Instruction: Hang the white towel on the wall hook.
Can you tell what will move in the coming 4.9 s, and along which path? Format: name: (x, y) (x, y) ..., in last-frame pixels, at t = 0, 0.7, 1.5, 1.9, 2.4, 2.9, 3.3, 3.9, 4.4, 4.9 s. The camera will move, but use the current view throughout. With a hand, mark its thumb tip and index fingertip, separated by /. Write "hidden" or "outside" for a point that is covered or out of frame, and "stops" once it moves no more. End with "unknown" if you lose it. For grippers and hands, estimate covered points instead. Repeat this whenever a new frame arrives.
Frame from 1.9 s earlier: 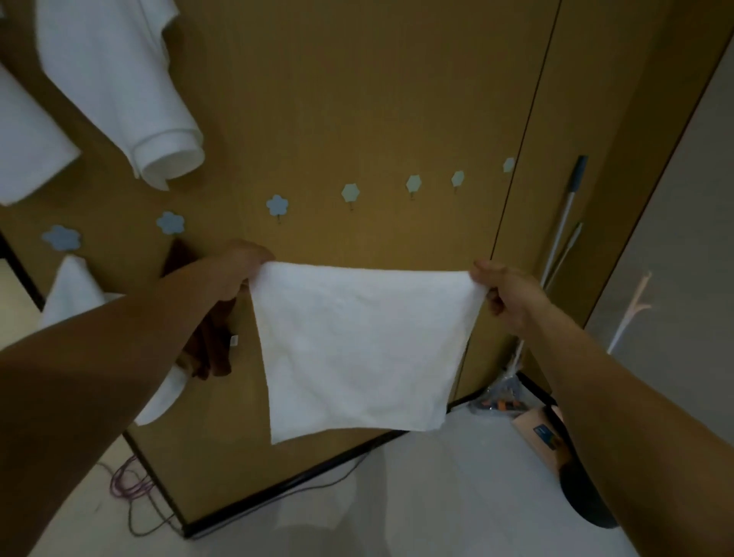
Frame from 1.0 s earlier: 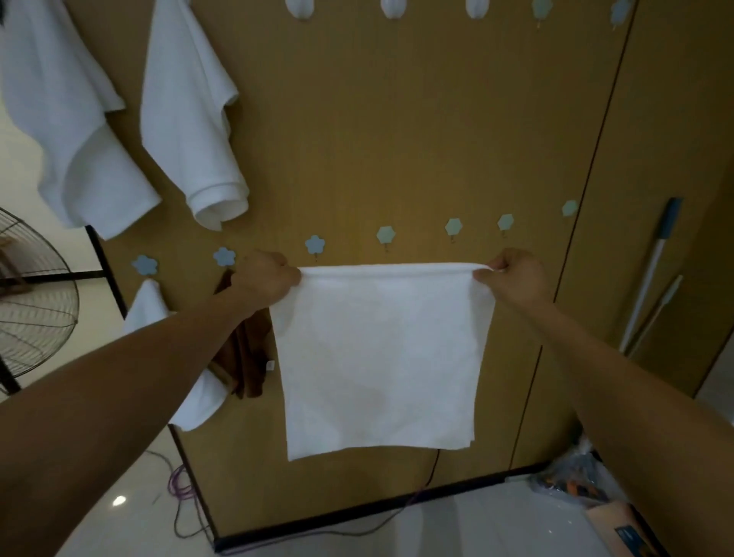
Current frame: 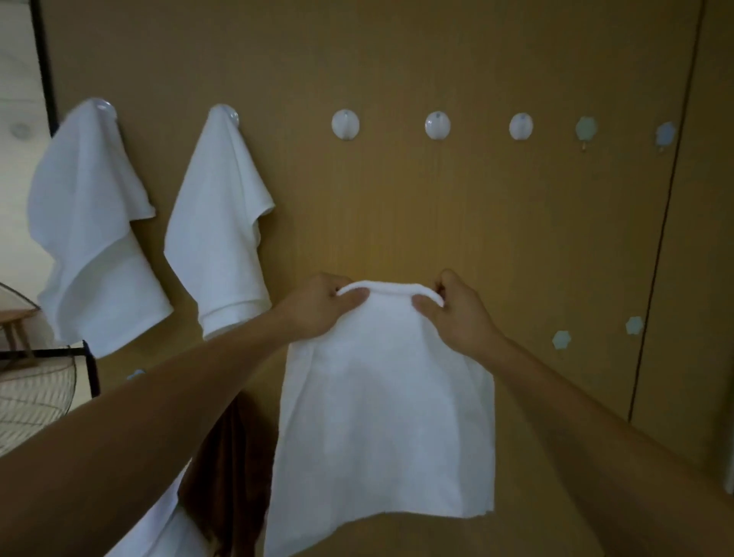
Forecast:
white towel: (384, 408) (351, 258) (348, 238) (349, 242) (353, 246) (351, 249) (339, 237) (344, 243) (345, 247) (347, 232)
left hand: (366, 286)/(360, 309) (331, 131)/(322, 153) (328, 140)/(310, 154) (341, 130)/(339, 119) (348, 160)/(347, 155) (331, 170)/(330, 178) (344, 115)/(347, 124) (344, 137)/(341, 158) (343, 200)/(328, 190) (353, 260)/(340, 217)
right hand: (414, 295)/(429, 299) (378, 145)/(386, 161) (364, 141)/(376, 145) (354, 134)/(355, 143) (349, 153)/(353, 150) (345, 171)/(342, 167) (359, 120)/(351, 134) (357, 142)/(352, 154) (361, 193)/(365, 202) (394, 272)/(419, 262)

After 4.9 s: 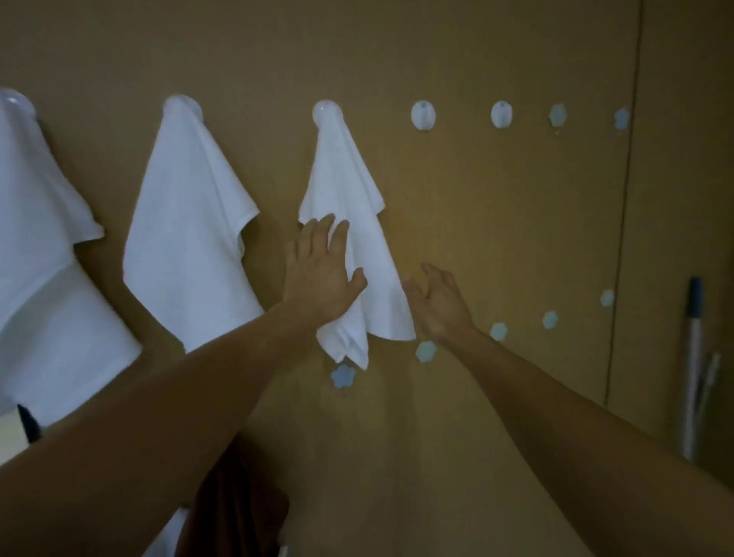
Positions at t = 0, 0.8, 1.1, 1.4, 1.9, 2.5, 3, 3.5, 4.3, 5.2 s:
left hand: (361, 266)/(340, 219) outside unknown

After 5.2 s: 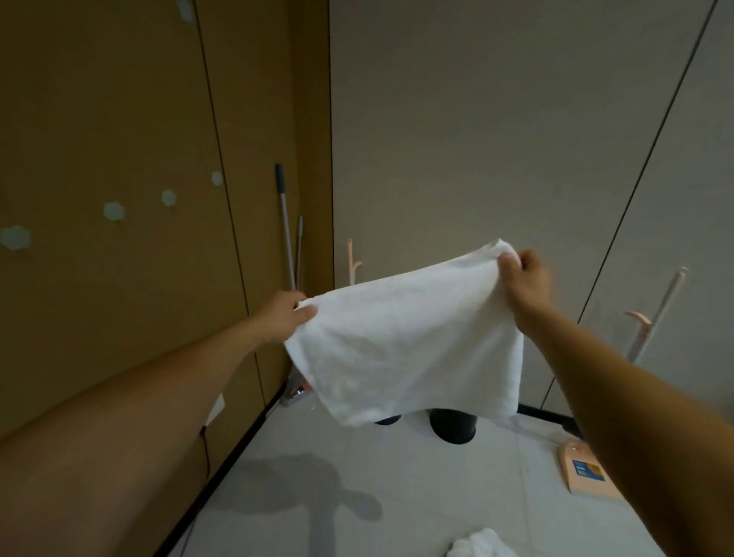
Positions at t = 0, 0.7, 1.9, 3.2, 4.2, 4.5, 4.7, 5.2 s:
white towel: (413, 339) (326, 371) (248, 364) (237, 317) (127, 285) (117, 266) (98, 234) (59, 172)
left hand: (315, 309)/(312, 317) (303, 224)/(305, 243) (87, 280)/(88, 300) (46, 240)/(68, 247) (30, 204)/(24, 216) (33, 174)/(21, 158) outside outside
right hand: (503, 256)/(501, 263) (341, 335)/(352, 322) (328, 259)/(331, 254) (307, 221)/(319, 225) (150, 199)/(156, 194) (117, 150)/(134, 162) (100, 118)/(107, 126) (25, 68)/(42, 74)

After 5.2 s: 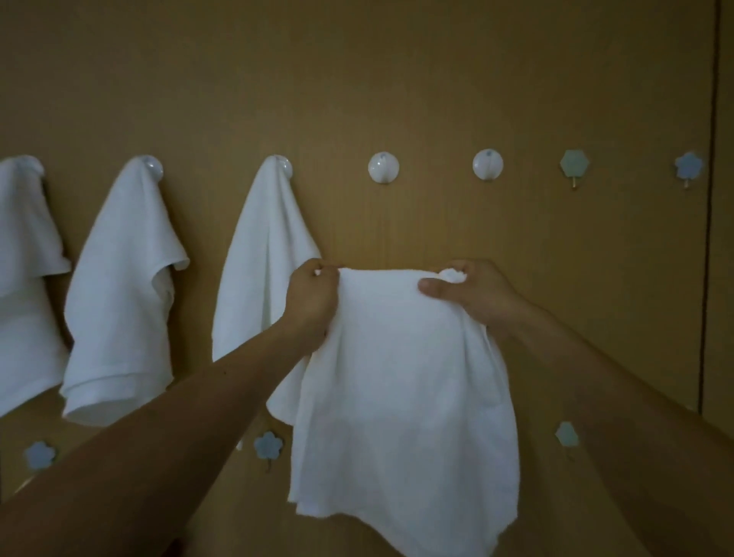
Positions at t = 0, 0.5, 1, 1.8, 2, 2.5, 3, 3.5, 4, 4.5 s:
white towel: (404, 402) (379, 328) (376, 285) (384, 296) (383, 300) (389, 306) (394, 303) (391, 300) (358, 271) (358, 271)
left hand: (332, 263)/(345, 266) (361, 206)/(342, 207) (353, 151)/(341, 165) (393, 197)/(372, 200) (393, 211)/(385, 204) (381, 225)/(381, 233) (387, 199)/(363, 198) (395, 246)/(354, 212) (399, 349)/(395, 292) unknown
right hand: (418, 280)/(436, 283) (403, 199)/(413, 201) (401, 152)/(411, 158) (392, 196)/(392, 201) (381, 204)/(378, 209) (397, 269)/(398, 272) (417, 201)/(425, 192) (401, 239)/(424, 230) (440, 354)/(481, 323) unknown

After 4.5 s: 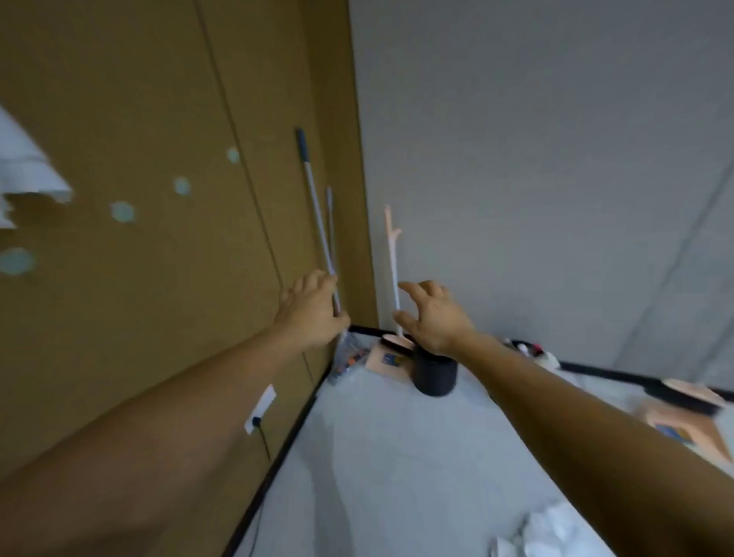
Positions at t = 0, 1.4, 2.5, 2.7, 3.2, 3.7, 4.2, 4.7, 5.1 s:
white towel: hidden outside (665, 487) (647, 442) (691, 469) (708, 542) (630, 552) (403, 477) (323, 478)
left hand: (347, 313)/(334, 274) outside (620, 453)/(599, 444) (567, 408)/(565, 403) (605, 361)/(601, 360) (569, 351)/(581, 352) (484, 335)/(481, 330) (366, 283)/(380, 286) (309, 294)/(303, 303)
right hand: (397, 309)/(403, 281) outside (703, 487)/(717, 488) (685, 422)/(700, 414) (657, 358)/(645, 351) (602, 334)/(604, 332) (491, 307)/(494, 309) (378, 297)/(384, 295) (303, 287)/(311, 280)

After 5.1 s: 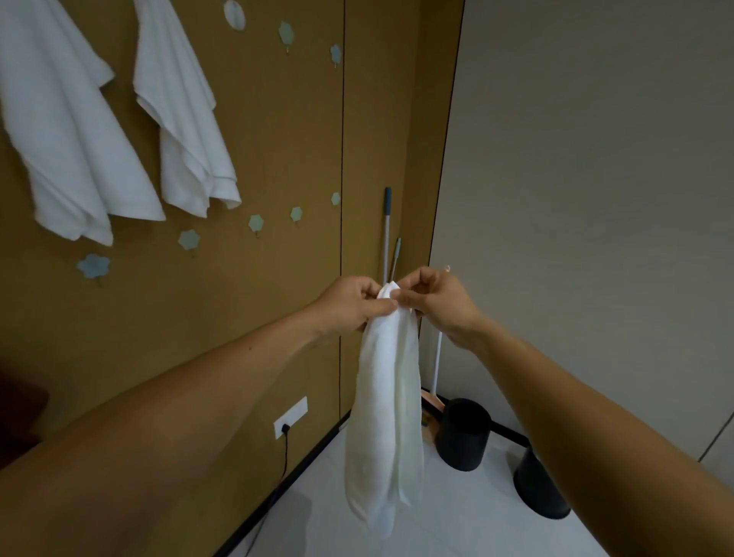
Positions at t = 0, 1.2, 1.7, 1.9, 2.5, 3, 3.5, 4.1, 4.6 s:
white towel: (385, 408) (359, 316) (402, 337) (396, 335) (361, 302) (375, 308) (320, 213) (290, 147) (250, 110)
right hand: (390, 295)/(397, 291) (398, 227)/(396, 231) (356, 250)/(358, 241) (370, 268)/(369, 260) (371, 234)/(373, 247) (345, 228)/(349, 235) (328, 158)/(333, 166) (293, 59)/(294, 66) outside

